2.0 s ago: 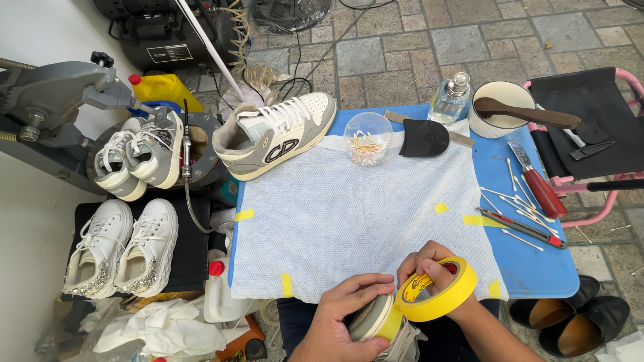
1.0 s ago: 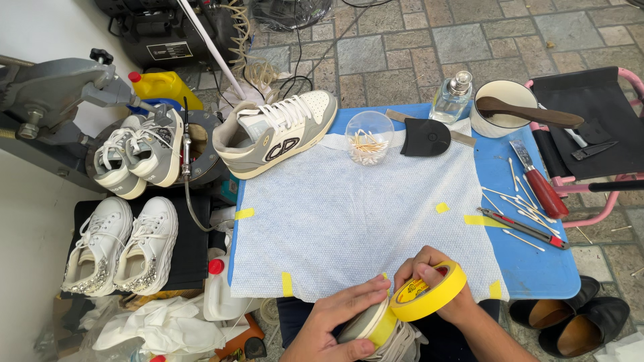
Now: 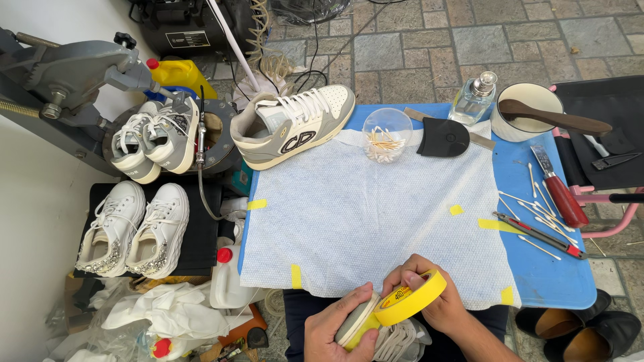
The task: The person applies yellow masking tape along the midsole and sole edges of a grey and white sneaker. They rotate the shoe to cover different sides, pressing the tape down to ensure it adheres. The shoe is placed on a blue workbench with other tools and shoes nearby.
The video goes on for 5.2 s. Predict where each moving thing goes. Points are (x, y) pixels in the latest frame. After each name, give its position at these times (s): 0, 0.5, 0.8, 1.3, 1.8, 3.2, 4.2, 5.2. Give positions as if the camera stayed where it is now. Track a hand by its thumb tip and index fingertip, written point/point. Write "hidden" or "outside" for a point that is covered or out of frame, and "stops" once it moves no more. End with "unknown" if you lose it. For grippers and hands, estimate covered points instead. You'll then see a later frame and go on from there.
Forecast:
grey and white sneaker: (388, 339) (351, 323) (352, 292) (403, 200) (424, 204) (425, 203) stops
yellow masking tape roll: (411, 297) (348, 266) (311, 214) (392, 235) (424, 272) (422, 265) (426, 264) (428, 259)
left hand: (374, 330)/(367, 289) (310, 306)/(307, 267) (268, 263)/(278, 222) (370, 269)/(350, 226) (407, 277)/(385, 230) (404, 277)/(385, 222) (386, 272)/(379, 224) (391, 274)/(380, 224)
right hand: (409, 270)/(405, 286) (353, 278)/(357, 264) (329, 245)/(339, 221) (391, 217)/(386, 202) (419, 241)/(414, 230) (421, 230)/(418, 218) (426, 229)/(426, 217) (420, 230)/(416, 217)

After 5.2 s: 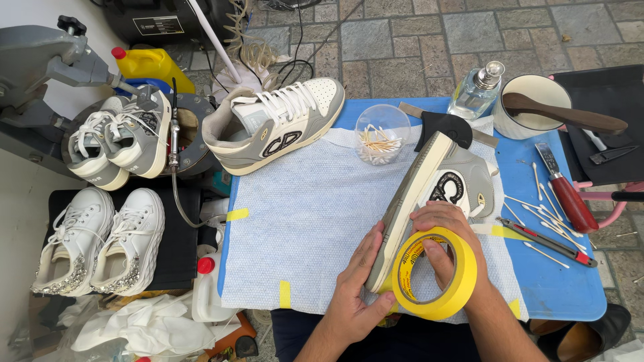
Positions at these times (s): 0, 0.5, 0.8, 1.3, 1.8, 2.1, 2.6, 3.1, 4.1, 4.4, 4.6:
yellow masking tape roll: (435, 273) (439, 263) (442, 258) (441, 256) (435, 254) (437, 254) (438, 254) (439, 252) (430, 247) (433, 242) (436, 243)
left hand: (394, 290)/(379, 233) (393, 286)/(381, 235) (394, 285)/(382, 236) (390, 280)/(380, 235) (394, 276)/(380, 236) (393, 277)/(381, 237) (393, 277)/(381, 239) (389, 275)/(381, 242) (381, 273)/(375, 240) (382, 270)/(373, 241) (383, 265)/(373, 241)
right hand: (425, 240)/(420, 225) (434, 229)/(429, 217) (438, 225)/(432, 211) (436, 224)/(438, 207) (424, 225)/(429, 206) (432, 226)/(434, 205) (436, 225)/(440, 206) (441, 227)/(442, 200) (425, 226)/(426, 192) (430, 220)/(429, 190) (432, 220)/(435, 189)

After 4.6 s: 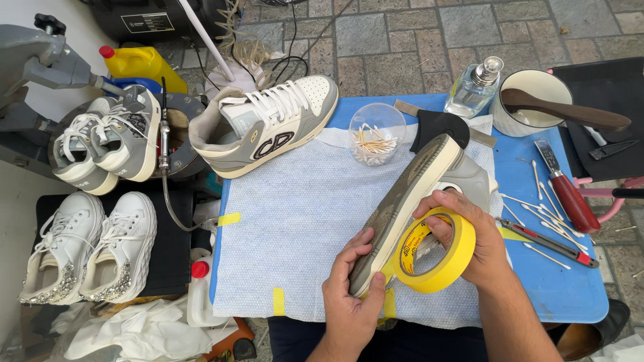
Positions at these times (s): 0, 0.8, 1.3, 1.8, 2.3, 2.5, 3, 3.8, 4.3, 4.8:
grey and white sneaker: (419, 209) (419, 208) (416, 208) (421, 207) (423, 205) (425, 205) (413, 224) (393, 232) (395, 233) (389, 243)
yellow masking tape roll: (435, 249) (439, 249) (440, 245) (444, 243) (442, 243) (443, 244) (415, 280) (426, 258) (427, 260) (411, 249)
left hand: (380, 272)/(369, 247) (383, 275)/(372, 250) (363, 301)/(363, 256) (384, 268)/(373, 233) (386, 265)/(374, 236) (398, 272)/(374, 234) (369, 284)/(351, 235) (363, 288)/(348, 235) (368, 283)/(333, 242) (347, 286)/(327, 238)
right hand: (430, 226)/(432, 194) (415, 237)/(437, 210) (417, 230)/(429, 198) (426, 220)/(435, 201) (425, 220)/(435, 201) (424, 221)/(434, 201) (402, 250)/(410, 230) (422, 231)/(425, 215) (422, 248)/(423, 233) (424, 241)/(421, 216)

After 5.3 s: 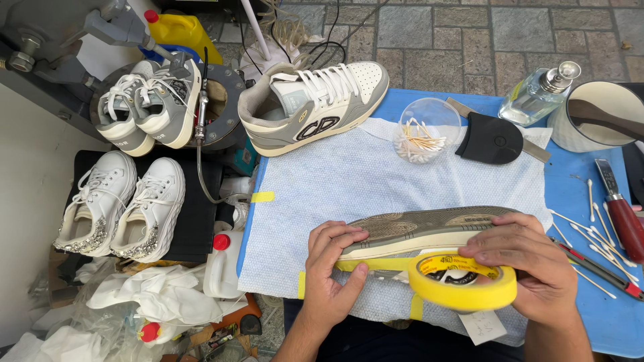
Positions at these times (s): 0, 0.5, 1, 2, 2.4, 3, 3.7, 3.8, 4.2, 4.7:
grey and white sneaker: (428, 249) (432, 248) (432, 252) (435, 256) (433, 254) (435, 253) (438, 251) (438, 251) (441, 251) (433, 254)
yellow masking tape roll: (462, 280) (466, 277) (468, 289) (481, 301) (470, 303) (493, 295) (495, 298) (494, 298) (498, 281) (493, 288)
left hand: (367, 265)/(364, 236) (368, 262)/(364, 238) (379, 271)/(364, 242) (384, 278)/(373, 248) (383, 273)/(374, 247) (383, 272)/(374, 249) (391, 270)/(378, 246) (391, 270)/(380, 246) (396, 268)/(383, 243) (393, 273)/(379, 252)
right hand: (470, 280)/(478, 258) (486, 274)/(484, 259) (478, 286)/(489, 269) (484, 277)/(509, 279) (473, 273)/(492, 263) (510, 292)/(530, 266) (498, 284)/(502, 252) (493, 283)/(495, 260) (514, 306)/(510, 265) (513, 314)/(504, 272)

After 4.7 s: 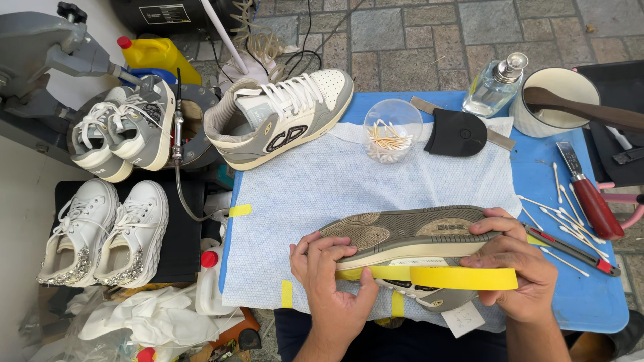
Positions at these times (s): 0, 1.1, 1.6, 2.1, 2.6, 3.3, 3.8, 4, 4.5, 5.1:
yellow masking tape roll: (463, 278) (471, 291) (482, 283) (486, 284) (489, 281) (480, 288) (479, 295) (472, 298) (481, 301) (492, 292)
left hand: (369, 272)/(353, 253) (367, 271)/(367, 250) (373, 271)/(368, 252) (375, 271)/(369, 256) (380, 270)/(369, 254) (384, 270)/(371, 253) (387, 272)/(370, 253) (388, 272)/(369, 254) (387, 274)/(367, 256) (395, 272)/(371, 253)
right hand: (482, 301)/(473, 261) (500, 311)/(491, 283) (509, 302)/(497, 274) (515, 305)/(502, 273) (525, 298)/(511, 261) (503, 296)/(503, 258) (496, 311)/(508, 268) (484, 301)/(497, 274) (501, 301)/(507, 269) (511, 286)/(527, 262)

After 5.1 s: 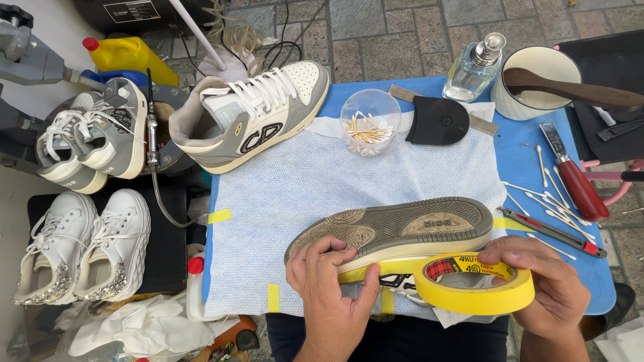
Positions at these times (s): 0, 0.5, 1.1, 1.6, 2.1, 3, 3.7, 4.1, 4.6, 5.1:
yellow masking tape roll: (474, 283) (466, 283) (471, 286) (465, 269) (465, 261) (466, 264) (489, 279) (485, 311) (407, 329) (417, 326)
left hand: (377, 270)/(350, 253) (378, 270)/(350, 255) (379, 272)/(362, 252) (381, 266)/(365, 249) (389, 257)/(366, 241) (379, 257)/(369, 233) (394, 258)/(389, 229) (400, 268)/(391, 237) stops
right hand: (493, 275)/(507, 250) (486, 279)/(500, 252) (501, 283)/(503, 260) (505, 279)/(499, 242) (499, 275)/(503, 244) (499, 266)/(503, 236) (513, 269)/(529, 247) (480, 272)/(518, 244) (431, 339)/(421, 347) (424, 318)/(428, 312)

